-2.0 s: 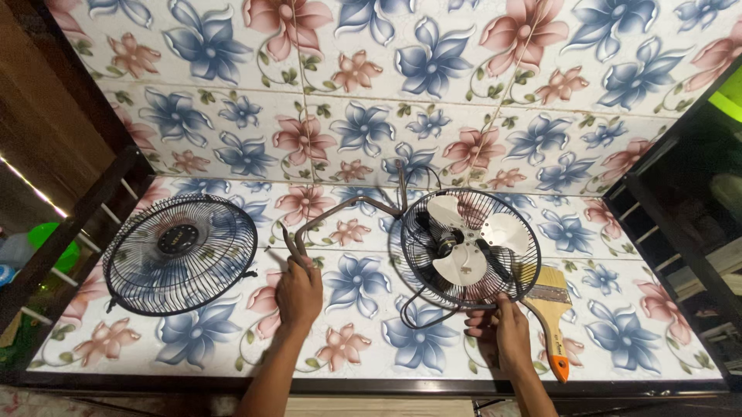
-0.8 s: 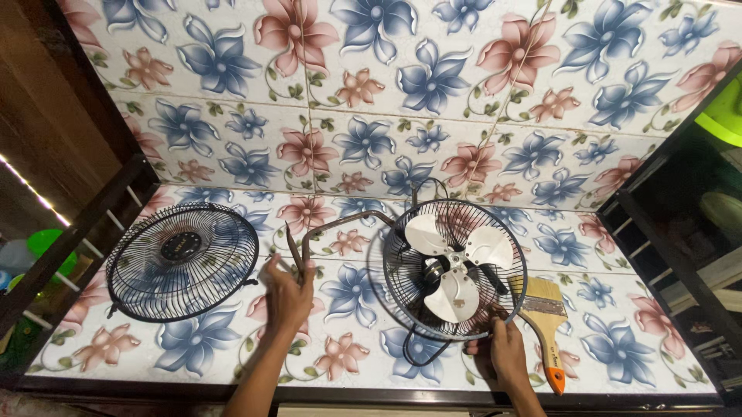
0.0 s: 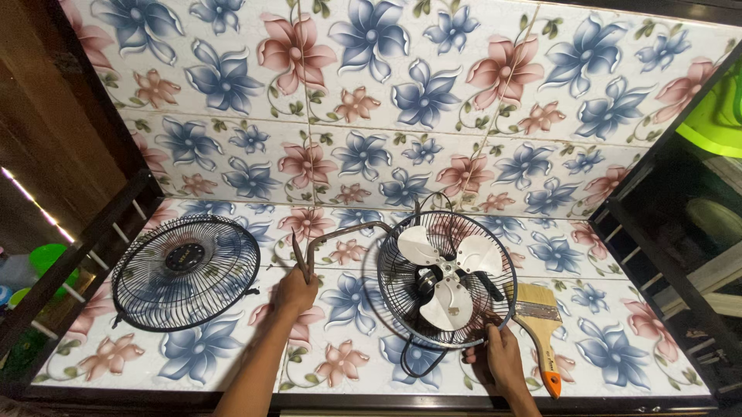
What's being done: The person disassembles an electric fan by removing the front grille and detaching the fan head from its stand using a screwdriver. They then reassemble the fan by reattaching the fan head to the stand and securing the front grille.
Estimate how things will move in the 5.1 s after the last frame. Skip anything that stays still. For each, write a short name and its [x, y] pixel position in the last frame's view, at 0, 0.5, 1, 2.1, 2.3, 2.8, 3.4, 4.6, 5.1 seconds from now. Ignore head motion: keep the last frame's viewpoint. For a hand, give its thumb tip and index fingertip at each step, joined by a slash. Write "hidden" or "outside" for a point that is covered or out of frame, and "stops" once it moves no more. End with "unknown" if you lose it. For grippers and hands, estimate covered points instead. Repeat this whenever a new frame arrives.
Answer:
fan head with white blades and rear grille: [448, 277] [445, 277] [439, 283] [385, 273] [384, 270] [385, 269] [389, 283] [409, 289] [444, 309]
bent metal fan stand: [351, 228] [350, 230] [354, 232] [313, 250] [310, 248] [308, 252] [316, 257] [368, 230] [367, 232]
left hand: [315, 275]/[309, 272] [317, 272]/[313, 267] [324, 266]/[313, 261] [318, 269]/[322, 253] [321, 269]/[323, 255] [324, 267]/[324, 259] [322, 283]/[321, 272] [325, 275]/[337, 272] [287, 281]/[284, 280]
right hand: [490, 324]/[478, 329] [490, 325]/[478, 329] [487, 328]/[476, 330] [450, 273]/[452, 267] [448, 271]/[452, 268] [448, 267]/[450, 275] [446, 281]/[444, 287] [470, 309]/[466, 315] [499, 339]/[498, 343]

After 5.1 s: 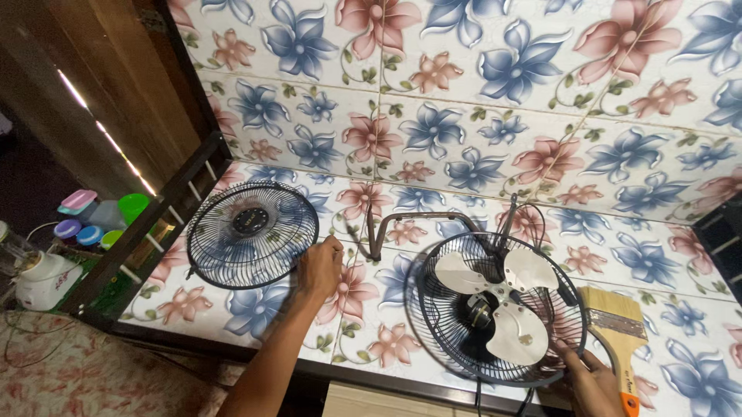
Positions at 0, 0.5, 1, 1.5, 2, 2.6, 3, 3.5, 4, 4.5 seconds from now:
fan head with white blades and rear grille: [501, 303] [542, 306] [551, 289] [550, 265] [546, 231] stops
bent metal fan stand: [422, 214] [422, 214] [439, 207] [433, 199] [427, 198] [473, 256] [463, 293] [457, 170] [423, 221] [407, 230]
left hand: [341, 254]/[338, 252] [355, 245]/[351, 225] [396, 241]/[391, 234] [409, 254]/[401, 241] [416, 262]/[405, 255] [372, 268]/[385, 262] [373, 286]/[392, 282] [373, 254]/[349, 220] [360, 262]/[358, 251] [359, 286]/[352, 274]
right hand: [561, 346]/[557, 348] [596, 361]/[588, 361] [595, 345]/[588, 348] [586, 318]/[582, 318] [561, 287]/[551, 277] [496, 307]/[496, 286] [465, 290]/[468, 276] [498, 259]/[504, 236] [468, 240]/[462, 219] [443, 234]/[435, 218]

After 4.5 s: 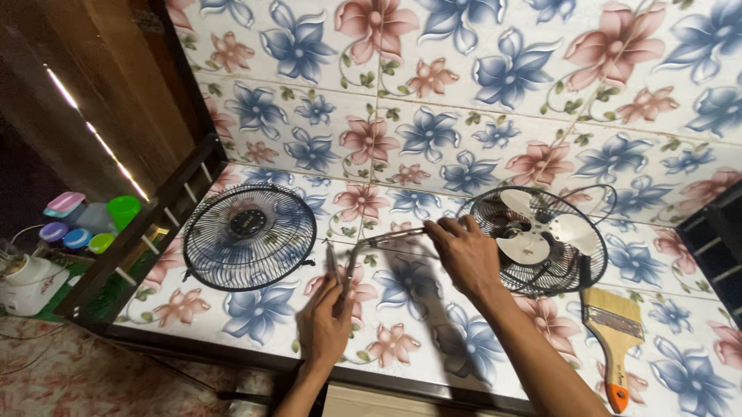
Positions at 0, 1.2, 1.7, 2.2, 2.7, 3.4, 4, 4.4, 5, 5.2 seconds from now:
bent metal fan stand: [398, 234] [412, 234] [409, 231] [408, 231] [408, 230] [410, 228] stops
black-handled screwdriver: [586, 270] [586, 270] [586, 270] [578, 274] [567, 302] [492, 320] [495, 322] [489, 322] [401, 270] [390, 264]
paintbrush with orange-tipped handle: [614, 334] [614, 334] [614, 334] [642, 329] stops
left hand: [352, 291]/[344, 278] [354, 280]/[348, 271] [353, 277]/[345, 268] [354, 275]/[345, 265] [354, 276]/[345, 266] [356, 283]/[343, 258] [387, 239]/[376, 235] [392, 238]/[368, 246] [371, 217]/[364, 248] [377, 220]/[367, 248]
right hand: [434, 238]/[426, 222] [546, 341]/[555, 329] [549, 329]/[569, 317] [566, 290]/[580, 284] [568, 311]/[583, 301] [493, 326]/[502, 323] [494, 328]/[503, 324] [490, 328]/[495, 326] [407, 276]/[398, 283] [397, 265]/[389, 276]

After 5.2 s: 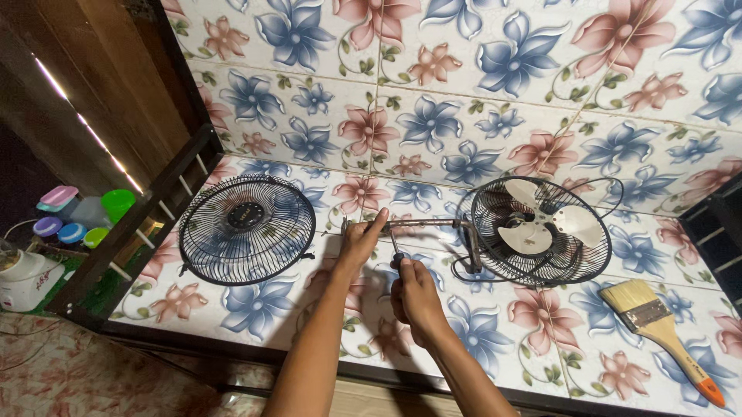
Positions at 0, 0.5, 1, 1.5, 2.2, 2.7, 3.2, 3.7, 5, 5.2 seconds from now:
bent metal fan stand: [421, 222] [420, 223] [420, 222] [418, 219] [415, 211] [417, 210] [418, 209] [419, 210] [416, 204] [417, 204]
black-handled screwdriver: [399, 258] [393, 255] [394, 251] [390, 246] [402, 237] [411, 240] [423, 251] [421, 241] [410, 231] [417, 233]
left hand: [384, 213]/[373, 243] [384, 215]/[372, 242] [383, 215]/[373, 243] [383, 214]/[387, 237] [383, 214]/[395, 240] [387, 217]/[400, 239] [397, 222]/[401, 240] [389, 220]/[402, 239] stops
right hand: [405, 259]/[396, 271] [401, 256]/[392, 268] [400, 249]/[386, 255] [395, 246]/[386, 251] [406, 236]/[420, 257] [410, 246]/[420, 236] [424, 239]/[417, 241] [424, 240]/[430, 225] [417, 231]/[432, 250] [413, 237]/[431, 237]

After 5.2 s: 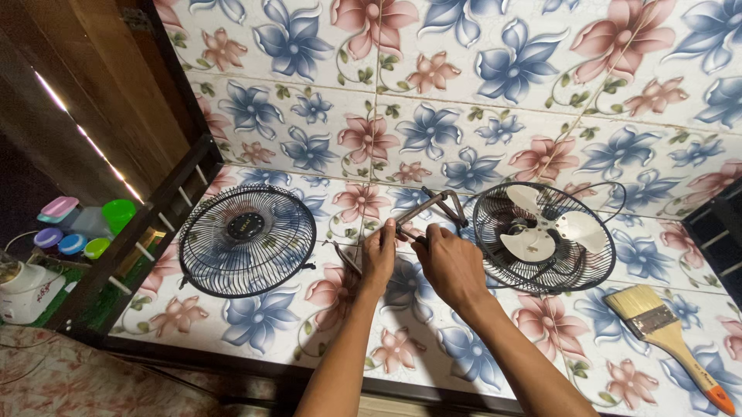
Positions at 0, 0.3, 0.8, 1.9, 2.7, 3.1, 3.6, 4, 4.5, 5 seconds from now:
left hand: [390, 222]/[404, 241] [389, 223]/[404, 241] [404, 229]/[410, 232] [389, 220]/[397, 241] stops
right hand: [414, 243]/[433, 243] [412, 235]/[435, 247] [417, 250]/[430, 239] [428, 243]/[439, 242] [431, 248]/[433, 261] [432, 247]/[433, 262] [432, 247]/[433, 264] [421, 256]/[431, 271] [435, 243]/[424, 268] [447, 239]/[435, 264]

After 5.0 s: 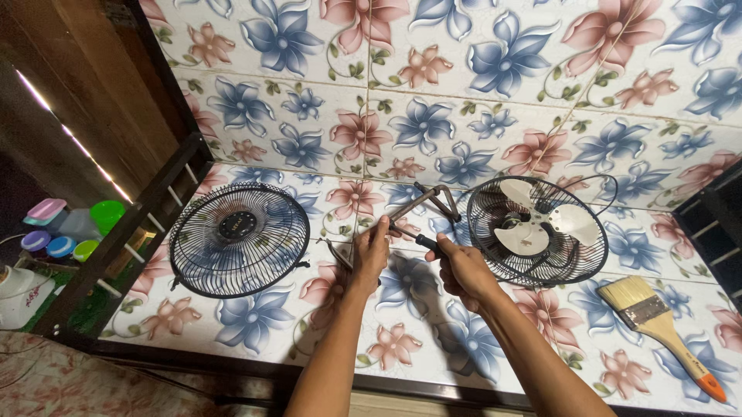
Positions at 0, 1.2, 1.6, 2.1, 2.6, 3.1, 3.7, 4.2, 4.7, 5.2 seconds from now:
left hand: [384, 218]/[398, 237] [384, 217]/[397, 237] [383, 217]/[384, 244] [382, 217]/[397, 238] stops
right hand: [442, 235]/[430, 260] [413, 256]/[425, 248] [411, 263]/[425, 259] [433, 246]/[425, 259] [435, 249]/[423, 260] [431, 249]/[424, 261] [411, 262]/[423, 254] [420, 245]/[427, 251] [418, 248]/[428, 244] [411, 244]/[424, 240]

